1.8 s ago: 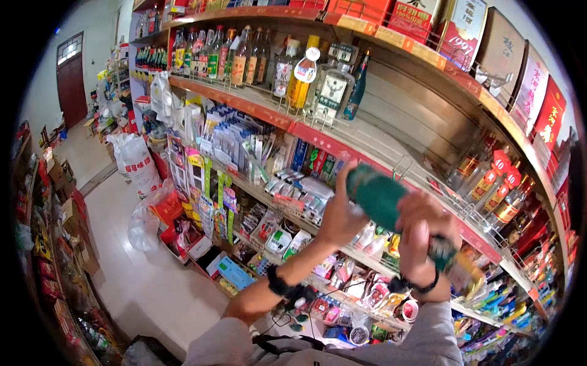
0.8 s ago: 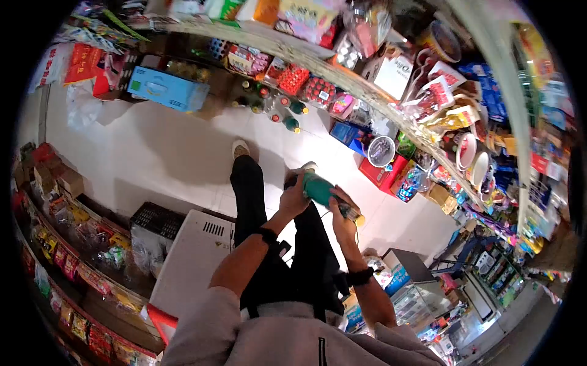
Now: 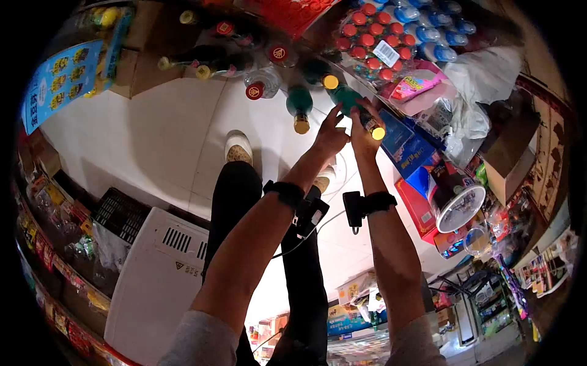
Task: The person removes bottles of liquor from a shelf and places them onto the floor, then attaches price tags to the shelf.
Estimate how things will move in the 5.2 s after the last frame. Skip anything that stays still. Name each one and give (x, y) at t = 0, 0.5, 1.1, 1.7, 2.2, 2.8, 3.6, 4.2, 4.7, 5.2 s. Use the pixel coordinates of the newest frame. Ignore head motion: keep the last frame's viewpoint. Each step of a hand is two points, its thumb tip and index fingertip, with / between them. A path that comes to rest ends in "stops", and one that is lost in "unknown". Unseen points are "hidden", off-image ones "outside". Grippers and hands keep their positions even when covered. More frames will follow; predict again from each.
green liquor bottle with gold cap: (354, 106) (353, 96) (344, 94) stops
left hand: (351, 137)/(344, 101) (349, 121)/(343, 89) (342, 141)/(340, 119) (179, 311)/(179, 301) unknown
right hand: (355, 108)/(360, 101) (351, 96)/(355, 90) (348, 108)/(367, 93) (330, 361)/(328, 357) unknown

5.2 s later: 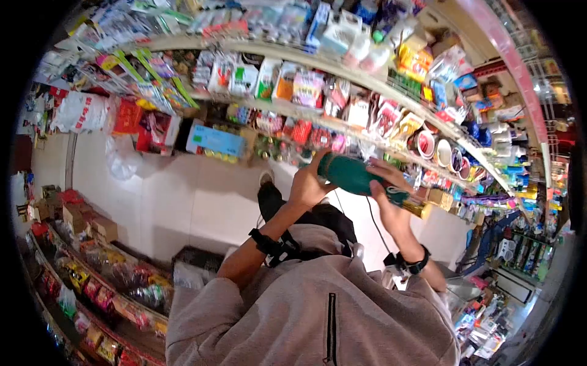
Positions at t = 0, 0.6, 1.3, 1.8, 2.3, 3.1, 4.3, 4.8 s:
green liquor bottle with gold cap: (365, 180) (356, 208) (326, 173) (323, 171) (318, 158) stops
crumpled white wipe: hidden hidden (325, 190) (323, 188) (318, 199) (343, 169) outside hidden
left hand: (343, 185)/(333, 149) (348, 215)/(336, 199) (324, 180)/(320, 173) (323, 180)/(318, 173) (325, 197)/(322, 196) (356, 174)/(351, 161) outside unknown
right hand: (375, 184)/(374, 172) (362, 201)/(362, 198) (325, 171)/(325, 169) (322, 170)/(323, 167) (330, 193)/(332, 190) (354, 188)/(358, 182) unknown

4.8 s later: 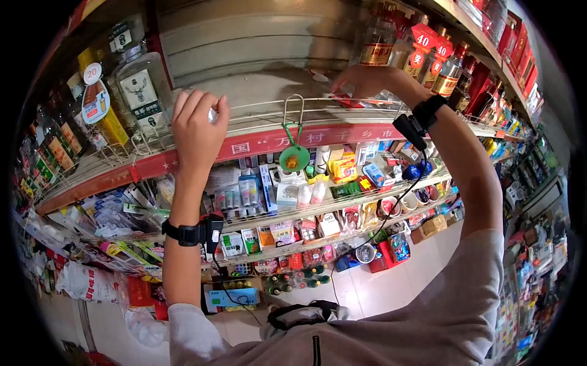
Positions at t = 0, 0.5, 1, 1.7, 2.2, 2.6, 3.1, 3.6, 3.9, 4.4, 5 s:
red and white price tag: (347, 100) (349, 102) (355, 104) (339, 73) (384, 74) (392, 82) (382, 85) (379, 109) (382, 121) (381, 118) (384, 103)
right hand: (354, 103)/(338, 89) (356, 108)/(344, 94) (360, 106)/(347, 91) (352, 74)/(342, 61) (392, 61)/(382, 48) (394, 66)/(383, 56) (389, 71)/(375, 60) (384, 89)/(376, 83) (388, 98)/(385, 96) (387, 107)/(386, 97) (387, 116)/(385, 80)

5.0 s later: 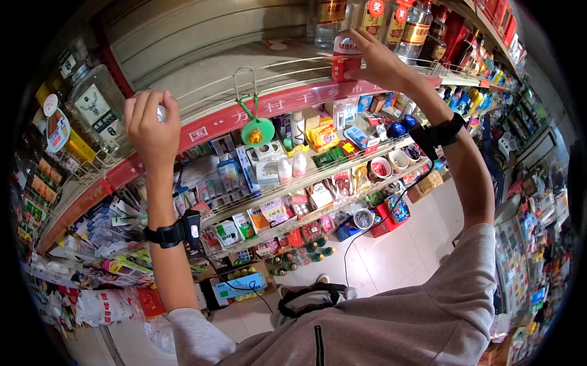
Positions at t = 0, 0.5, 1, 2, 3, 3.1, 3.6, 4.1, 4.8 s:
left hand: (170, 94)/(166, 102) (170, 93)/(167, 102) (170, 93)/(167, 101) (333, 71)/(325, 62) (335, 71)/(326, 56) (335, 71)/(325, 55) (333, 70)/(322, 54) (330, 74)/(323, 56) (330, 67)/(344, 34)
right hand: (353, 71)/(344, 34) (355, 63)/(351, 31) (354, 67)/(346, 31) (366, 70)/(365, 34) (362, 69)/(362, 35) (362, 68)/(361, 33) (361, 68)/(362, 34) (360, 69)/(361, 39) (365, 66)/(358, 34)

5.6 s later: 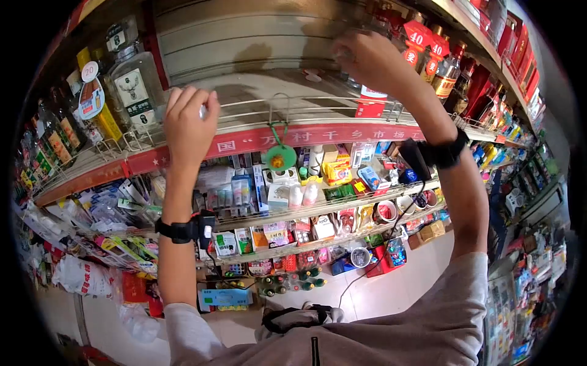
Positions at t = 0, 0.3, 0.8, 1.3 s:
small red promotional tag: (312, 75) (312, 75) (316, 77) (290, 65)
right hand: (345, 60)/(347, 52) (306, 65)/(317, 61) (307, 73)/(315, 70) (309, 67)/(314, 66)

